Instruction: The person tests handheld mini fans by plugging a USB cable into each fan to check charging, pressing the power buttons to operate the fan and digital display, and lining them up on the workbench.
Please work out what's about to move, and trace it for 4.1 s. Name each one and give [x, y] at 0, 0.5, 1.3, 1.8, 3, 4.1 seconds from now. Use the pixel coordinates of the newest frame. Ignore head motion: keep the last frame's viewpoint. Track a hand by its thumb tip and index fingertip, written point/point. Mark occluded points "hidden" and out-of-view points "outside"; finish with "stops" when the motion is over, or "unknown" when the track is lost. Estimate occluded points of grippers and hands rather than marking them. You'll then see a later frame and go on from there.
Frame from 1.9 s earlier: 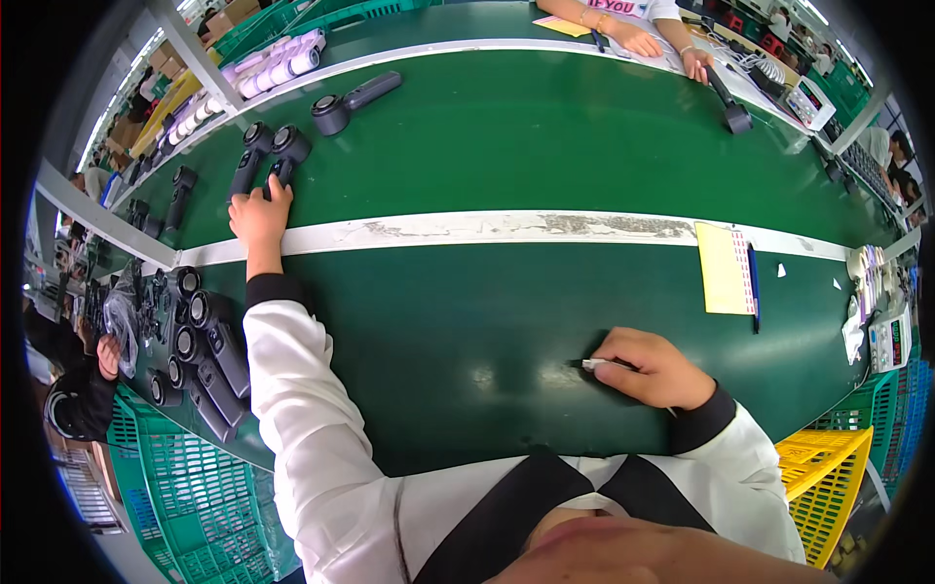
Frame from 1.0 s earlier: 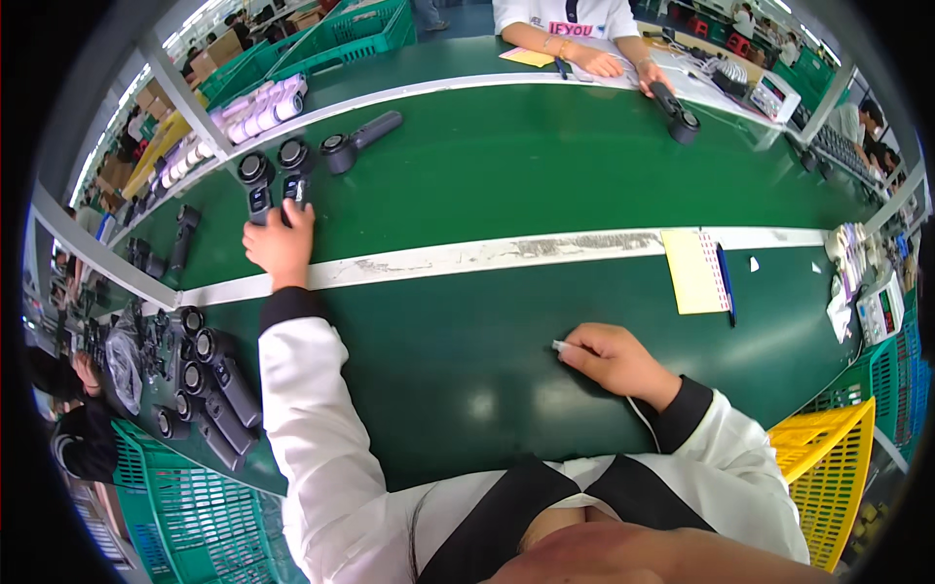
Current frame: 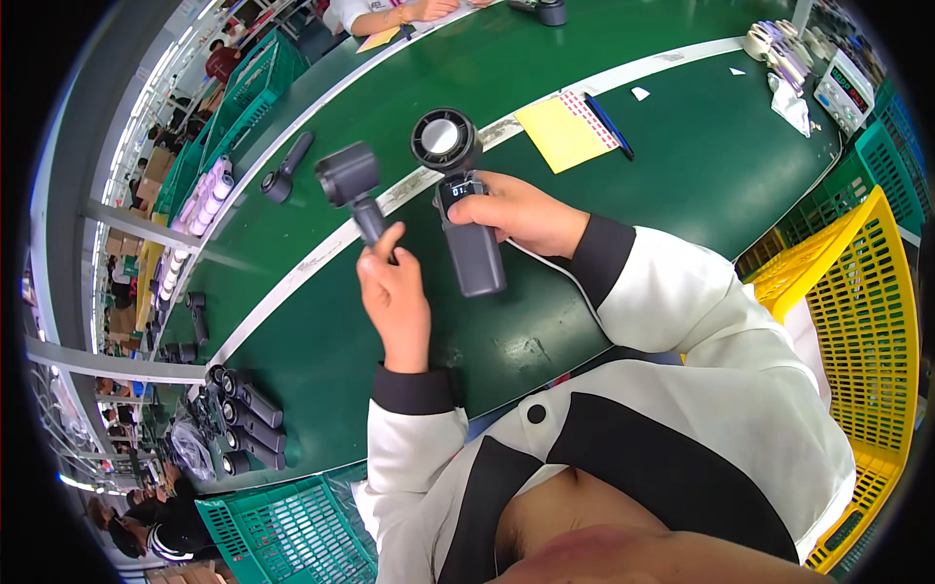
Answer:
dark gray handheld fan: [460, 201] [458, 223] [454, 220] [456, 214] [456, 221] [457, 234]
dark gray handheld fan: [361, 201] [339, 202] [388, 249] [400, 248] [402, 254] [416, 252]
left hand: [401, 254]/[404, 234] [375, 255]/[345, 226] [415, 283]/[396, 234] [426, 286]/[408, 234] [430, 290]/[411, 235] [432, 256]/[416, 252]
right hand: [457, 213]/[445, 208] [467, 246]/[440, 225] [469, 242]/[443, 222] [471, 239]/[445, 217] [468, 245]/[440, 223] [459, 240]/[480, 230]

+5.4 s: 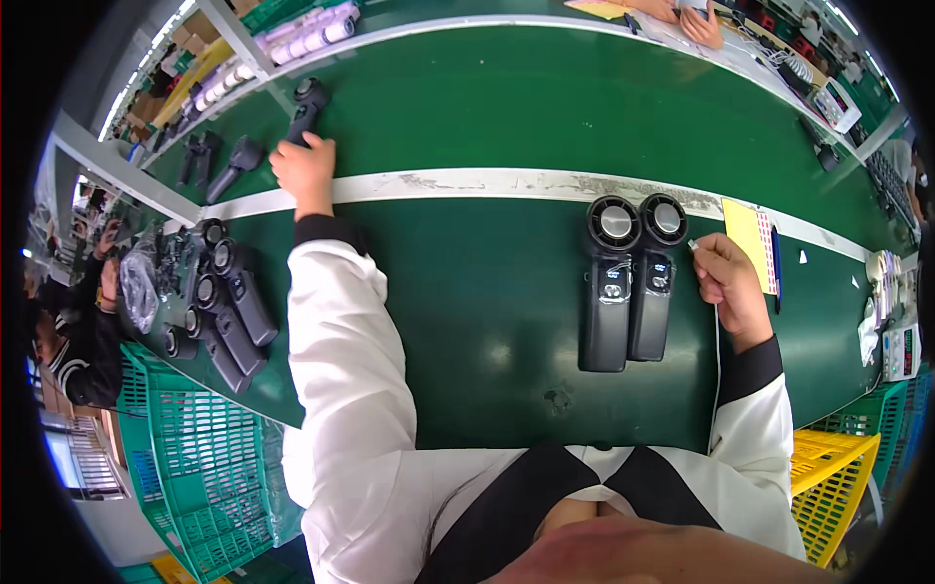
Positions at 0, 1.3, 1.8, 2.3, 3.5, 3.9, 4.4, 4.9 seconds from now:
white USB cable: [717, 328] [699, 321] [701, 334] [708, 350] [701, 345] [687, 338] [686, 329] [695, 331]
dark gray handheld fan: [304, 117] [640, 322] [606, 315] [601, 309] [571, 288] [548, 274] [558, 284] [574, 306]
left hand: [309, 136]/[292, 149] [527, 324]/[551, 255] [516, 332]/[544, 256] [520, 339]/[555, 264] [535, 317]/[555, 254] [542, 281]/[529, 256] [548, 277]/[522, 242] [271, 452]/[84, 358]
right hand: [702, 255]/[700, 258] [672, 243]/[668, 244] [678, 247]/[673, 255] [675, 263]/[673, 281] [665, 265]/[659, 277] [658, 267]/[654, 282] [658, 266]/[653, 278] [663, 261]/[657, 274]

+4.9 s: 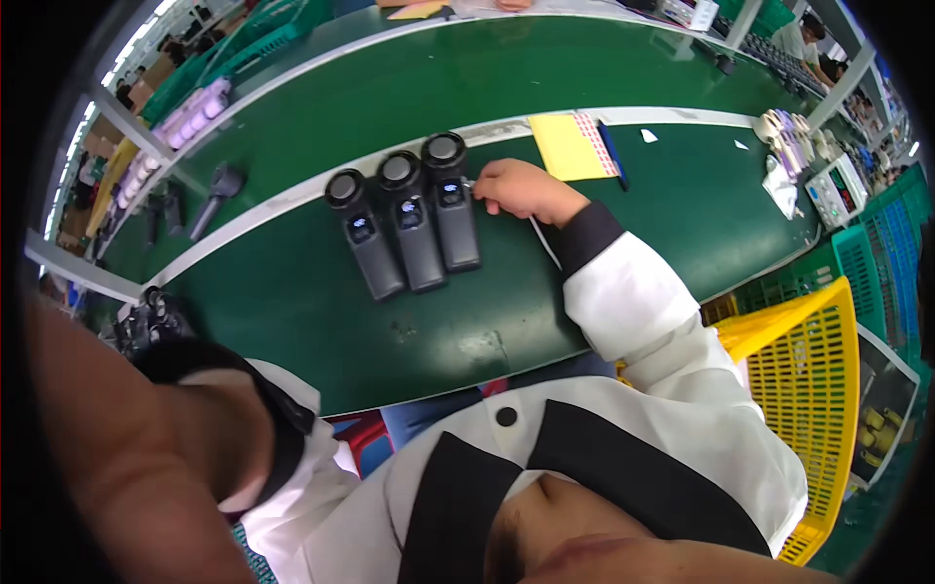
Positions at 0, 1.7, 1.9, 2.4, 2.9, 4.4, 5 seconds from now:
dark gray handheld fan: [216, 197] [241, 151] [258, 162] [335, 218] [332, 219] [324, 219] [319, 232]
left hand: [139, 284]/[89, 235] [253, 177]/[244, 184] [262, 173]/[265, 168] [344, 259]/[347, 205] [341, 259]/[342, 204] [331, 255]/[335, 206] [322, 227]/[329, 228]

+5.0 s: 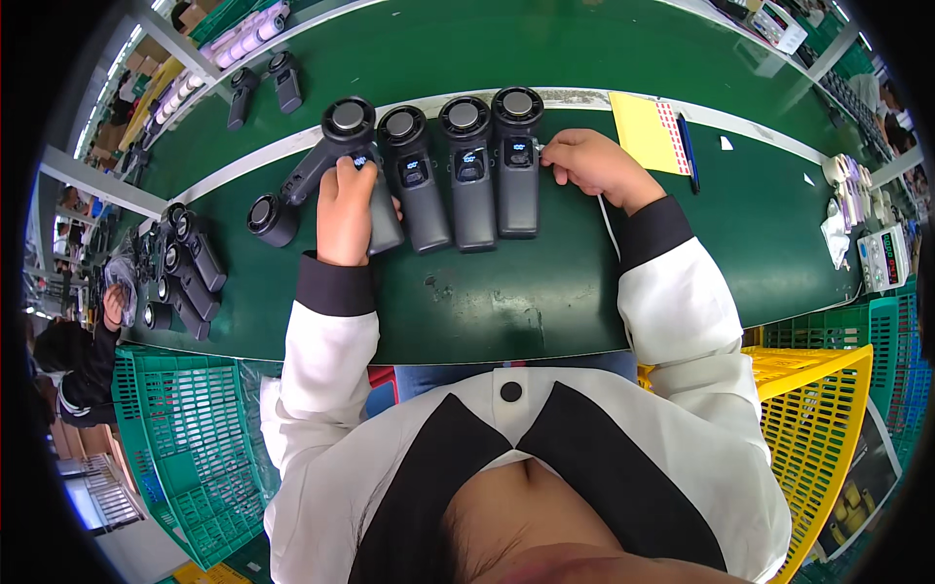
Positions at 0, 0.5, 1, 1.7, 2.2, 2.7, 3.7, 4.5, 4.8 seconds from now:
white USB cable: [608, 223] [606, 224] [609, 222] [602, 217] [614, 220] [614, 220] [603, 246] [609, 233] [641, 228]
dark gray handheld fan: [517, 159] [517, 159] [517, 159] [517, 159] [517, 159] [517, 159] [523, 158] [502, 154] [561, 189]
dark gray handheld fan: [361, 172] [378, 180] stops
dark gray handheld fan: [292, 191] [292, 191] [285, 206] [277, 203] [253, 211] [210, 224] [218, 232] stops
left hand: [366, 168]/[372, 169] [377, 161]/[373, 178] [350, 147]/[335, 151] [330, 193]/[325, 182] [258, 232]/[251, 229] [220, 233]/[218, 242] [365, 205]/[343, 184] [522, 234]/[519, 207] [522, 268]/[525, 239]
right hand: [549, 155]/[548, 167] [549, 154]/[548, 168] [557, 153]/[557, 167] [549, 150]/[548, 165] [557, 148]/[556, 160] [557, 148]/[557, 160] [526, 161]/[545, 167] [578, 118]/[550, 119] [637, 94]/[598, 79]

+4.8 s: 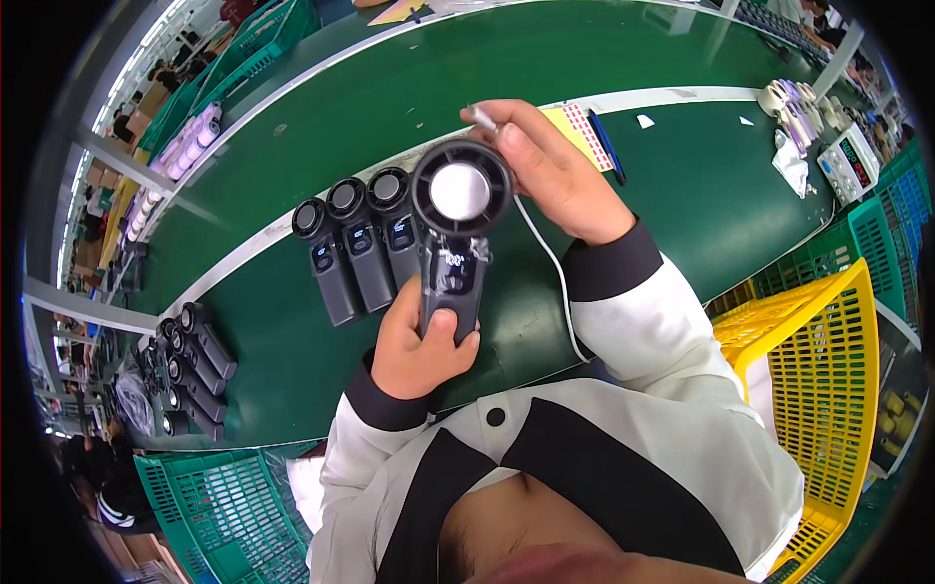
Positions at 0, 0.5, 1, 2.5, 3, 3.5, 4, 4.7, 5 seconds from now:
white USB cable: [549, 251] [519, 302] [528, 282] [418, 292] [412, 289] [419, 290] [427, 290] [426, 291] [453, 362]
dark gray handheld fan: [456, 245] [443, 269] [412, 312] [383, 281] [374, 283] [376, 279] [380, 286] [385, 307] [383, 371]
left hand: [460, 317]/[457, 290] [448, 317]/[430, 298] [397, 329]/[406, 275] [348, 307]/[396, 261] [375, 323]/[376, 257] [370, 323]/[373, 255] [393, 320]/[380, 256] [389, 338]/[401, 264] [347, 400]/[360, 310]
right hand: [502, 128]/[471, 124] [473, 148]/[457, 168] [446, 195]/[429, 208] [430, 289]/[441, 296] [423, 293]/[443, 305] [429, 298]/[445, 311] [433, 295]/[450, 307] [436, 312]/[452, 322] [431, 370]/[452, 374]

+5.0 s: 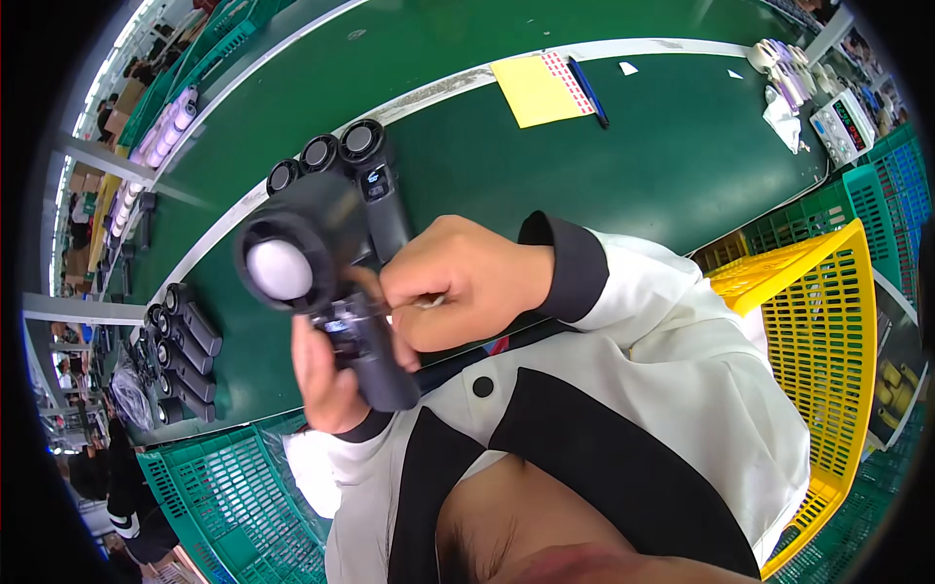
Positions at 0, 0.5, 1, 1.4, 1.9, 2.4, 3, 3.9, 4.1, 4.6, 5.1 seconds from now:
white USB cable: [430, 304] [515, 244] [518, 187] [528, 192] [513, 194] [522, 244] [510, 213] [517, 241] [387, 188] [391, 204] [401, 198]
dark gray handheld fan: [339, 299] [227, 504] outside outside outside outside outside outside hidden hidden hidden
dark gray handheld fan: [375, 184] [375, 184] [375, 182] [374, 180] [424, 159] [440, 185] [280, 254] [349, 192] [355, 197] [346, 207] [364, 207]
left hand: [318, 352]/[331, 257] [253, 506]/[216, 438] [419, 66]/[423, 68] [393, 206]/[370, 202] [444, 215]/[415, 193] [457, 241]/[424, 210] [292, 293]/[271, 229] [349, 215]/[354, 181] [354, 217]/[376, 171] [360, 232]/[361, 172] [379, 240]/[362, 179]
right hand: [406, 314]/[429, 318] [404, 194]/[412, 214] [460, 72]/[456, 97] [453, 100]/[450, 120] [460, 77]/[442, 91] [451, 85]/[421, 107] [423, 132]/[406, 143] [401, 171]/[403, 189] [396, 189]/[396, 204] [405, 209]/[417, 214] [409, 212]/[426, 222]

